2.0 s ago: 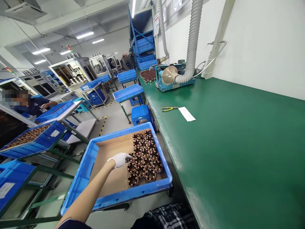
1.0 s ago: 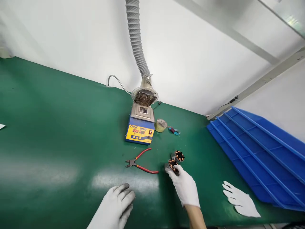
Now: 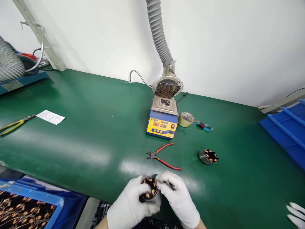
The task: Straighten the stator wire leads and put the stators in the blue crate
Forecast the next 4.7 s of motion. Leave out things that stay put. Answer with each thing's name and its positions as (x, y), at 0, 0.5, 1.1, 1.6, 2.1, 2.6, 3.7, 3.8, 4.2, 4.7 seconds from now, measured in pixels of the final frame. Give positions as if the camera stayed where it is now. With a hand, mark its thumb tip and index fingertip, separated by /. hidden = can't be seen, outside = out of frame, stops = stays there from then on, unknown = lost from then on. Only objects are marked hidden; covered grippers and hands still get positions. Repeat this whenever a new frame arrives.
copper-wound metal stator: (149, 190) (146, 188) (150, 184) (149, 183) (150, 185) (148, 183) (144, 181) stops
left hand: (162, 205)/(154, 203) (153, 204)/(151, 197) (135, 158)/(138, 166) (142, 161)/(143, 168) (144, 167)/(143, 167) (133, 160)/(133, 161) (144, 167)/(141, 156) (146, 169)/(145, 156) (139, 161)/(142, 159) (135, 163)/(136, 160)
right hand: (156, 184)/(156, 188) (155, 191)/(142, 180) (154, 178)/(142, 178) (154, 177)/(144, 177) (155, 177)/(143, 181) (142, 191)/(145, 170) (134, 183)/(144, 176) (135, 182)/(143, 176) (135, 182)/(143, 175) (137, 185)/(146, 172)

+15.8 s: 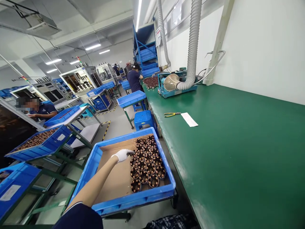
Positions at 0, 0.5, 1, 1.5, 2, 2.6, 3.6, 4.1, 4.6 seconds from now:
left hand: (126, 154)/(134, 152) outside outside outside outside unknown

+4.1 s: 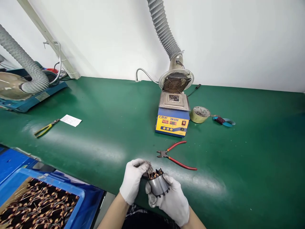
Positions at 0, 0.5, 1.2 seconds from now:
copper-wound metal stator: (158, 183) (154, 181) (150, 179)
left hand: (150, 161)/(148, 165) (135, 157)/(139, 157) (150, 165)/(148, 163)
right hand: (163, 173)/(149, 181) (146, 190)/(150, 167) (143, 184)/(150, 177)

